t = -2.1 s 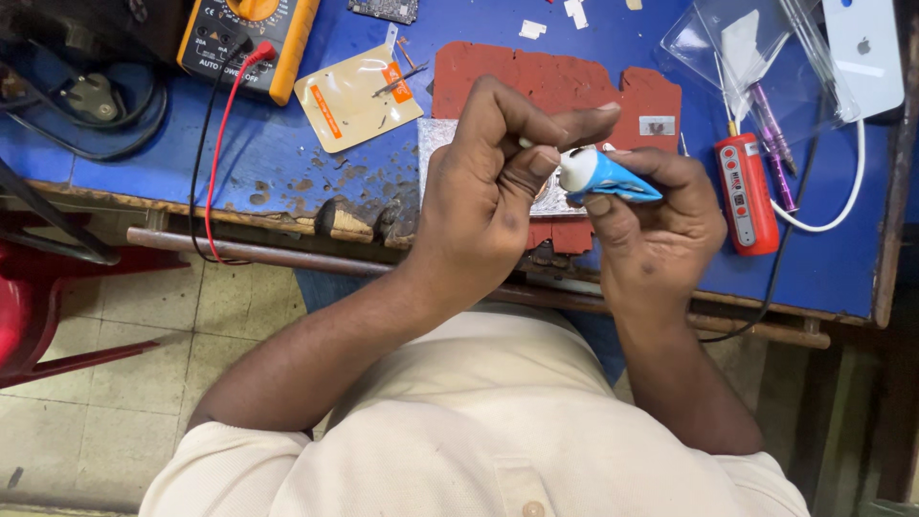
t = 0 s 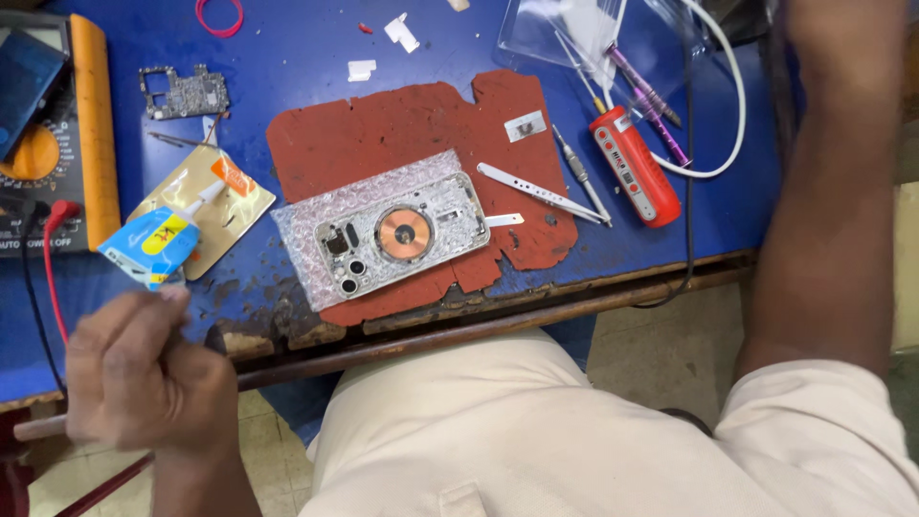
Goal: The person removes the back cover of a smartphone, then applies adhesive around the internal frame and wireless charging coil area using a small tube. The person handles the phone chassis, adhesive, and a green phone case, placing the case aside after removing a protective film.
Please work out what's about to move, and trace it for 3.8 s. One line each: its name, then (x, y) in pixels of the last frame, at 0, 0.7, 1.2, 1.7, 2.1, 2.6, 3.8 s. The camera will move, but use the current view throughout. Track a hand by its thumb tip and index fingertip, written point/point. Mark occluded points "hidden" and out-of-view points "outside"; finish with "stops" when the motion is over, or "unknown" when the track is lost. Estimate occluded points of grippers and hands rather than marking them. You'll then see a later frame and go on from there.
phone back cover: hidden (658, 129) (366, 436) (276, 439) (261, 422) (256, 384) (298, 309)
green protective film: hidden (660, 135) (418, 393) (327, 393) (322, 380) (309, 349) (330, 286)
left hand: (152, 327)/(166, 301) (273, 309)/(258, 314) (314, 487)/(378, 266) (214, 390)/(330, 273) (196, 348)/(325, 250) (169, 310)/(298, 229) (190, 236)/(312, 190)
right hand: outside (769, 132)/(633, 122) (491, 332)/(400, 347) (496, 235)/(499, 229) (488, 241)/(495, 227) (513, 224)/(528, 222) (504, 392)/(515, 406)

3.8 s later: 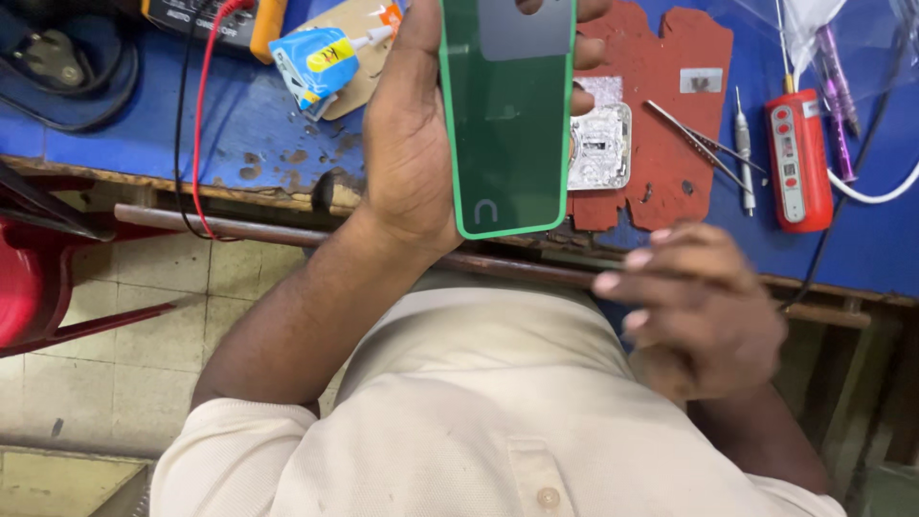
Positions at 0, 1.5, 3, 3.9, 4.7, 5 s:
phone back cover: (508, 101) (615, 208) (604, 200) (552, 141) (485, 81) (470, 77)
green protective film: (508, 115) (628, 208) (617, 198) (538, 275) (535, 305) (568, 336)
white adhesive liner strip: hidden hidden hidden (494, 187) (513, 176) (506, 165)
left hand: outside (576, 141)/(653, 133) (575, 167)/(639, 145) (485, 43)/(597, 53) outside (320, 7)/outside
right hand: (625, 294)/(636, 309) (717, 153)/(732, 137) (669, 163)/(705, 145) (610, 320)/(621, 311) (611, 393)/(621, 381) (630, 397)/(649, 382)

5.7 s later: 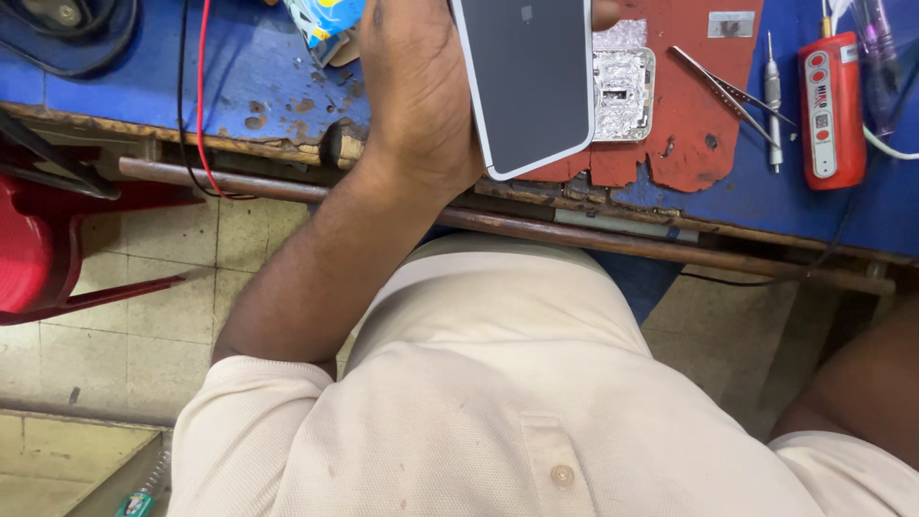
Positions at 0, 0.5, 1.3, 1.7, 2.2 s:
phone back cover: (527, 50) (539, 61) (549, 67) (552, 72) (542, 64)
white adhesive liner strip: (540, 162) (542, 163) (522, 168) (537, 187) (569, 165)
left hand: outside outside/(570, 12) outside/(568, 40) outside/(570, 29) outside/(571, 33)
right hand: (793, 181)/(804, 166) (655, 136)/(663, 119) (517, 172)/(543, 169) (546, 176)/(560, 176) (600, 145)/(620, 146)

